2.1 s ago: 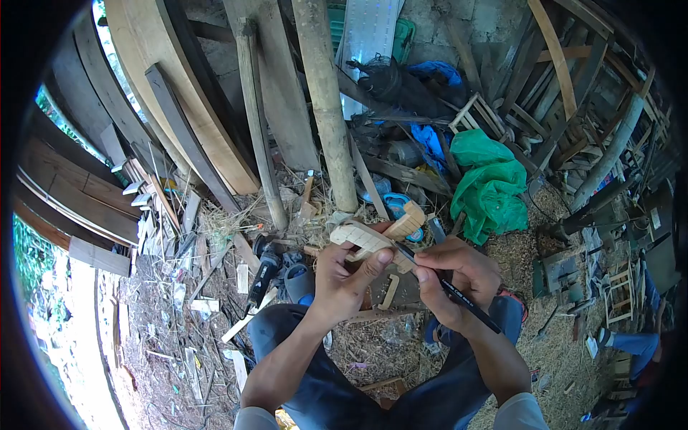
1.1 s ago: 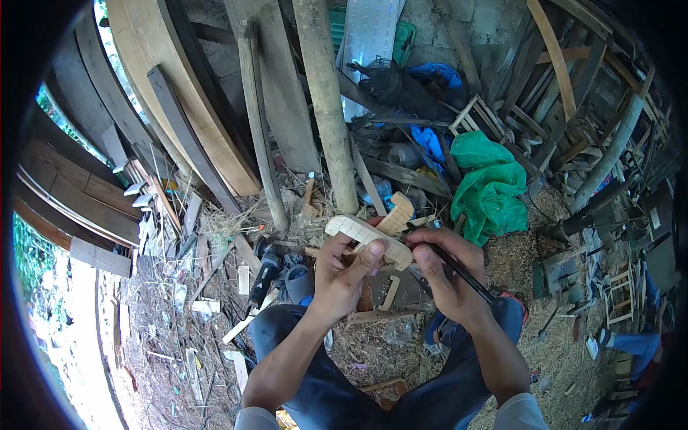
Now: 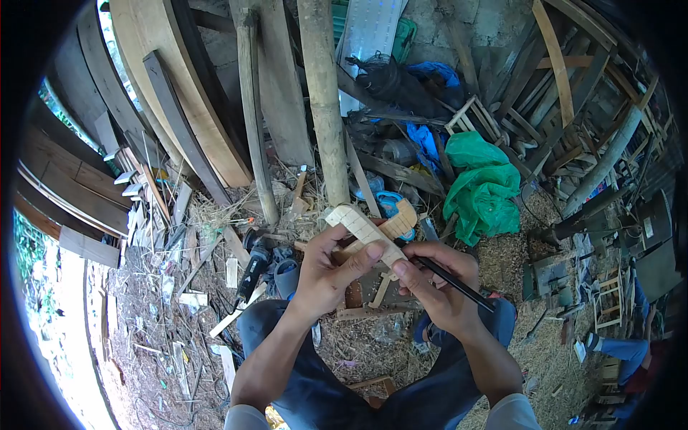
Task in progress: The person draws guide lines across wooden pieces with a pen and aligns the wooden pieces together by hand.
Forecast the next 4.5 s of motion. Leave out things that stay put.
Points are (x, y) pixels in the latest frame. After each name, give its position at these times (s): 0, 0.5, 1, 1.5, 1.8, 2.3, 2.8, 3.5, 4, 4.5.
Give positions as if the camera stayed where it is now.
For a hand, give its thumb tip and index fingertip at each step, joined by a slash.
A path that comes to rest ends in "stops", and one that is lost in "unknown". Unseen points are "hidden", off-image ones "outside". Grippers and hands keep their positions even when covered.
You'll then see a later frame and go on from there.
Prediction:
black pen: (447, 277) (449, 276) (452, 277) (451, 295) (451, 298) (453, 297) (451, 298) (457, 299) (442, 274) (503, 232)
pale C-shaped wooden handle piece: (368, 233) (371, 233) (367, 233) (377, 243) (377, 245) (376, 242) (356, 226) (380, 240) (362, 229) (459, 168)
tan C-shaped wooden handle piece: (389, 229) (392, 229) (388, 227) (398, 236) (399, 238) (397, 236) (375, 219) (397, 231) (379, 219) (356, 221)
left hand: (375, 249)/(381, 227) (378, 251)/(381, 232) (374, 249)/(377, 233) (385, 259)/(386, 243) (387, 261)/(386, 244) (388, 260)/(387, 244) (366, 240)/(368, 229) (384, 252)/(385, 239) (367, 236)/(368, 230) (328, 219)/(353, 214)
right hand: (399, 269)/(401, 257) (403, 266)/(406, 255) (412, 258)/(412, 250) (422, 277)/(429, 267) (419, 279)/(428, 271) (423, 275)/(431, 271) (422, 277)/(430, 273) (425, 274)/(434, 272) (402, 258)/(405, 246) (474, 202)/(466, 200)

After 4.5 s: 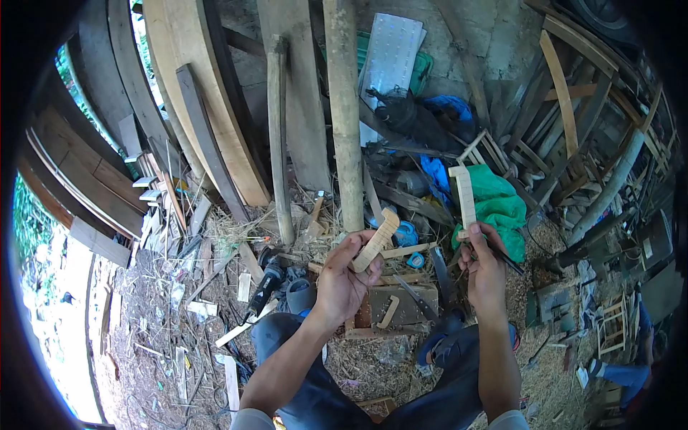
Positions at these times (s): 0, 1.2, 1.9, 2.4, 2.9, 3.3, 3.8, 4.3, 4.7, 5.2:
black pen: (501, 255) (427, 308) (423, 296) (409, 301) (410, 294) (412, 298) (420, 277) (447, 270) (472, 259) (458, 264)
pale C-shaped wooden handle piece: (466, 200) (409, 303) (405, 301) (405, 301) (404, 296) (402, 299) (406, 278) (412, 257) (430, 253) (413, 253)
tan C-shaped wooden handle piece: (375, 242) (382, 304) (380, 303) (380, 303) (377, 298) (371, 302) (366, 274) (359, 242) (418, 238) (412, 238)
left hand: (353, 239)/(374, 236) (383, 302)/(380, 298) (373, 295)/(373, 290) (379, 305)/(373, 300) (377, 298)/(375, 296) (369, 297)/(369, 298) (364, 275)/(365, 272) (360, 244)/(356, 231) (402, 228)/(414, 222) (412, 245)/(406, 226)
right hand: (476, 228)/(470, 227) (412, 317)/(414, 321) (421, 303)/(422, 306) (411, 310)/(412, 306) (407, 300)/(408, 297) (402, 306)/(412, 304) (409, 283)/(415, 281) (438, 258)/(436, 257) (451, 263)/(452, 255) (429, 263)/(440, 257)

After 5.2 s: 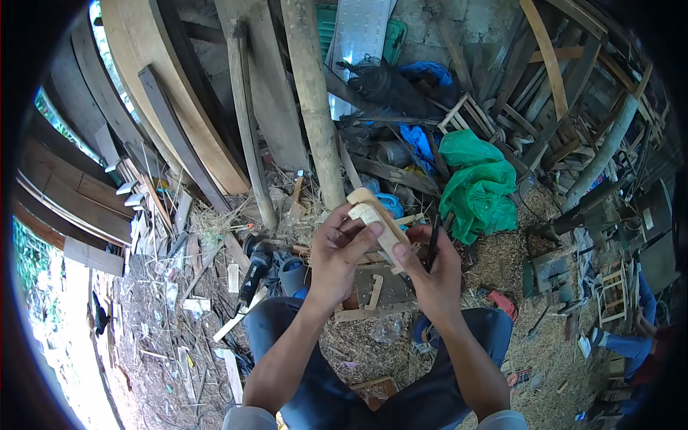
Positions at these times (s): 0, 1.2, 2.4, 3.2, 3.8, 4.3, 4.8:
black pen: (433, 244) (423, 248) (427, 241) (426, 239) (429, 236) (466, 236) (497, 237)
pale C-shaped wooden handle piece: (382, 233) (374, 235) (366, 229) (376, 240) (373, 236) (428, 233) (444, 221)
tan C-shaped wooden handle piece: (382, 216) (383, 222) (382, 213) (396, 221) (398, 226) (434, 216) (446, 206)
left hand: (376, 226)/(370, 204) (367, 226)/(365, 214) (353, 220)/(353, 209) (369, 231)/(366, 218) (366, 228)/(365, 216) (425, 223)/(420, 215) (438, 210)/(429, 207)
right hand: (399, 245)/(413, 237) (397, 251)/(395, 240) (407, 243)/(402, 237) (403, 245)/(402, 234) (409, 242)/(405, 227) (451, 244)/(447, 228) (474, 252)/(475, 223)

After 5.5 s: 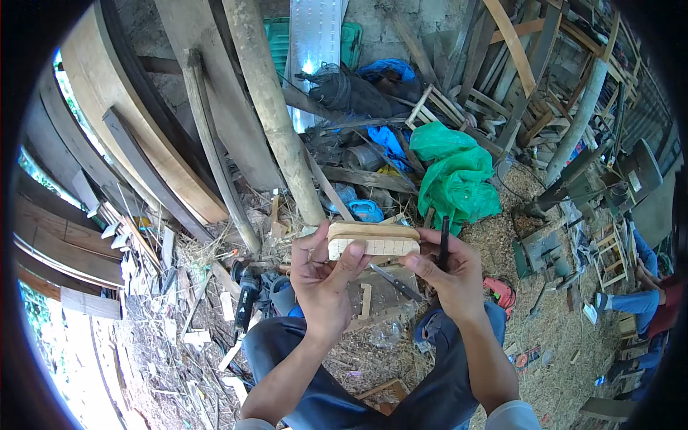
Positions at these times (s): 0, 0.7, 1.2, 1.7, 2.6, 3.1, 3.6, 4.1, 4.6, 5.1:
black pen: (444, 246) (444, 251) (442, 252) (417, 262) (439, 252) stops
pale C-shaped wooden handle piece: (374, 247) (372, 249) (370, 249) (353, 244) (384, 271) stops
tan C-shaped wooden handle piece: (373, 230) (373, 236) (374, 235) (362, 236) (399, 262) (400, 270) stops
left hand: (353, 249)/(330, 228) (349, 257)/(325, 244) (348, 253)/(328, 238) (345, 249)/(335, 237) (381, 274)/(377, 254) (380, 273)/(377, 254) (382, 273)/(380, 255) stops
right hand: (408, 259)/(411, 232) (409, 258)/(412, 238) (409, 259)/(410, 243) (383, 276)/(391, 255) (404, 258)/(406, 244) (410, 257)/(411, 242) (405, 259)/(407, 245) stops

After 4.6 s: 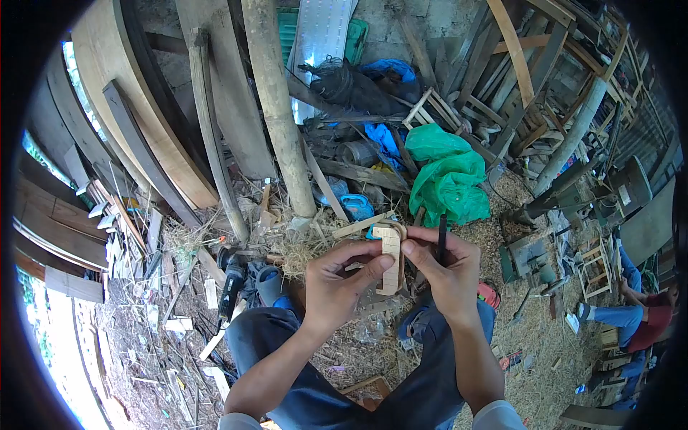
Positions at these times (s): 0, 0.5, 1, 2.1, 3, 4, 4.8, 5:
black pen: (442, 242) (442, 241) (443, 242) (417, 262) (472, 252) (441, 300) stops
pale C-shaped wooden handle piece: (390, 260) (389, 261) (390, 262) (350, 239) (369, 260) (365, 271) stops
tan C-shaped wooden handle piece: (402, 257) (402, 257) (403, 258) (360, 230) (378, 248) (368, 255) stops
left hand: (387, 263)/(383, 246) (386, 262)/(382, 245) (387, 264)/(383, 246) (335, 229)/(347, 226) (369, 264)/(356, 239) (383, 283)/(355, 265) stops
right hand: (408, 247)/(407, 231) (406, 247)/(406, 233) (408, 246)/(407, 233) (372, 274)/(381, 243) (506, 218)/(456, 212) (393, 279)/(407, 274) (388, 278)/(400, 274) (388, 279)/(401, 275)

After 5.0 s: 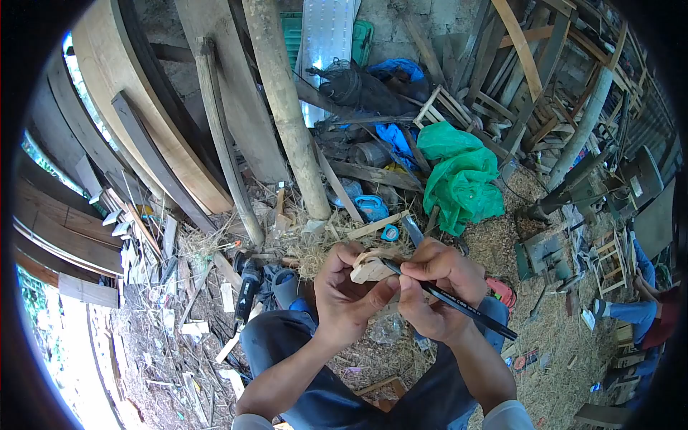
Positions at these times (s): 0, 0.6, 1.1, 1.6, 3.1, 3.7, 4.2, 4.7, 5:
black pen: (449, 300) (455, 299) (454, 299) (461, 298) (456, 297) (461, 294) stops
left hand: (395, 286)/(365, 265) (389, 279)/(362, 265) (390, 279)/(362, 263) (389, 279)/(359, 266) (383, 275)/(356, 263) (377, 272)/(351, 260) (378, 273)/(352, 260) (379, 273)/(352, 261) (371, 270)/(345, 258)
right hand: (400, 279)/(412, 274) (403, 278)/(417, 272) (401, 279)/(415, 272) (406, 275)/(423, 270) (405, 277)/(417, 272) (408, 277)/(423, 270) (407, 278)/(422, 271) (410, 278)/(423, 270) (415, 280)/(428, 271)

